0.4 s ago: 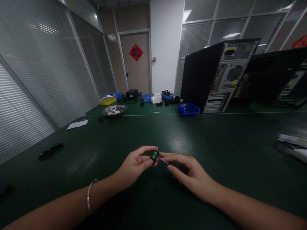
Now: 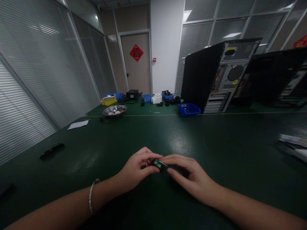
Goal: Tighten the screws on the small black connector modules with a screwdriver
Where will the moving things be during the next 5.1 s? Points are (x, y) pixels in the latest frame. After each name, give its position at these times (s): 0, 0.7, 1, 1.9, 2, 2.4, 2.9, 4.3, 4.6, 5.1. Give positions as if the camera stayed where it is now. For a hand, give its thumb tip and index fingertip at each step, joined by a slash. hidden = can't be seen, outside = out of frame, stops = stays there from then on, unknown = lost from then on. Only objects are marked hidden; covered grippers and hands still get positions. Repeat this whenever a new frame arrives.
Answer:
small black connector module with green board: (158, 165) (153, 158) (153, 160) (155, 163) (156, 164) (157, 163) (157, 162) (157, 177) (160, 169) (163, 165)
screwdriver with black and green handle: (172, 169) (171, 165) (172, 167) (172, 168) (172, 169) (173, 169) (172, 168) (172, 164) (172, 167) (179, 164)
left hand: (159, 173)/(164, 158) (156, 163)/(159, 155) (156, 164)/(161, 157) (156, 166)/(157, 161) (156, 167)/(158, 163) (156, 167)/(157, 163) (157, 168)/(155, 163) (165, 190)/(162, 178) (158, 174)/(161, 161) (162, 178)/(164, 162)
right hand: (169, 172)/(158, 163) (170, 167)/(159, 161) (170, 168)/(159, 163) (170, 170)/(161, 168) (170, 170)/(161, 169) (170, 171)/(161, 168) (168, 169)/(160, 168) (171, 169)/(164, 165) (173, 178)/(166, 171) (170, 169)/(171, 165)

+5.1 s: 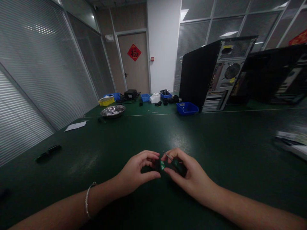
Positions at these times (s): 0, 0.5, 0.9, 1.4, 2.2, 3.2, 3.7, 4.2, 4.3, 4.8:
small black connector module with green board: (160, 165) (160, 171) (159, 171) (159, 170) (158, 166) (133, 136) (132, 138) (146, 147) (146, 153) (150, 155)
screwdriver with black and green handle: (177, 164) (173, 171) (171, 173) (172, 172) (174, 172) (176, 164) (175, 163) (169, 160) (169, 161) (168, 163)
left hand: (160, 178)/(161, 161) (163, 188)/(160, 167) (164, 185)/(159, 166) (165, 185)/(158, 166) (160, 168)/(162, 156) (133, 136)/(136, 130) (132, 136)/(135, 133) (145, 147)/(150, 143) (151, 157)/(155, 150) (152, 159)/(155, 152)
right hand: (167, 169)/(168, 165) (167, 179)/(165, 175) (167, 179)/(166, 177) (166, 178)/(164, 175) (166, 178)/(168, 174) (169, 167)/(165, 158) (169, 167)/(165, 160) (168, 167)/(164, 158) (168, 165)/(163, 156) (166, 166)/(158, 159)

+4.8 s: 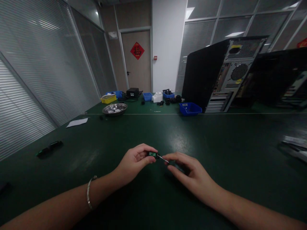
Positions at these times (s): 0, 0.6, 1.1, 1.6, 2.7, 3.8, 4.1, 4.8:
small black connector module with green board: (153, 155) (152, 157) (152, 159) (153, 160) (152, 154) (158, 163) (153, 156) (153, 158)
left hand: (155, 159)/(158, 152) (155, 163)/(159, 156) (156, 163)/(161, 158) (156, 165)/(161, 159) (155, 160)/(159, 153) (158, 168)/(163, 154) (156, 162)/(160, 154) (154, 162)/(161, 158)

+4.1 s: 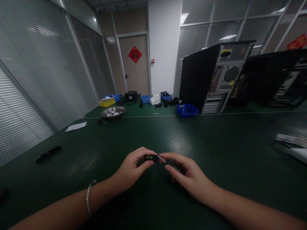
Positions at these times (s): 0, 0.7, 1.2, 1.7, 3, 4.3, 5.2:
small black connector module with green board: (151, 158) (150, 160) (151, 161) (151, 161) (156, 177) stops
screwdriver with black and green handle: (169, 164) (169, 167) (169, 167) (169, 168) (170, 165) (170, 171) (169, 172)
left hand: (153, 163)/(158, 156) (152, 163)/(159, 159) (152, 163)/(159, 161) (153, 163)/(159, 163) (160, 182)/(167, 173) (167, 201)/(156, 174) (162, 192)/(162, 171)
right hand: (166, 168)/(158, 157) (166, 171)/(156, 161) (165, 170)/(155, 160) (165, 172)/(155, 161) (166, 166)/(158, 158) (168, 183)/(163, 172) (168, 184)/(164, 173)

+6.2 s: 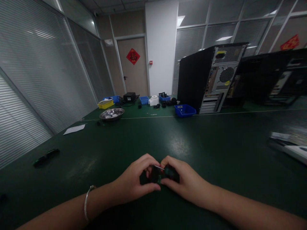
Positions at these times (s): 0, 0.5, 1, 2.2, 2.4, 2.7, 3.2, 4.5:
left hand: (160, 193)/(161, 172) (161, 191)/(162, 171) (158, 185)/(161, 170) (158, 187)/(159, 165) (158, 187)/(163, 165) (160, 189)/(162, 169) (161, 183)/(159, 165) (160, 179)/(163, 170)

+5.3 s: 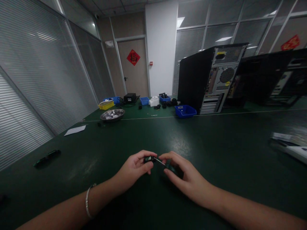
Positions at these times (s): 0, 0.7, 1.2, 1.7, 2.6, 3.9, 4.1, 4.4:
small black connector module with green board: (149, 159) (148, 162) (148, 163) (149, 162) (149, 166) (146, 158) (149, 156) (150, 158)
left hand: (155, 163)/(158, 158) (153, 167)/(156, 161) (153, 168)/(157, 161) (155, 169)/(156, 162) (154, 172)/(158, 167) (151, 164)/(149, 151) (151, 164)/(155, 154) (152, 164)/(157, 157)
right hand: (166, 171)/(159, 163) (165, 173)/(155, 164) (165, 174)/(154, 165) (166, 174)/(155, 164) (166, 176)/(155, 168) (165, 174)/(155, 166) stops

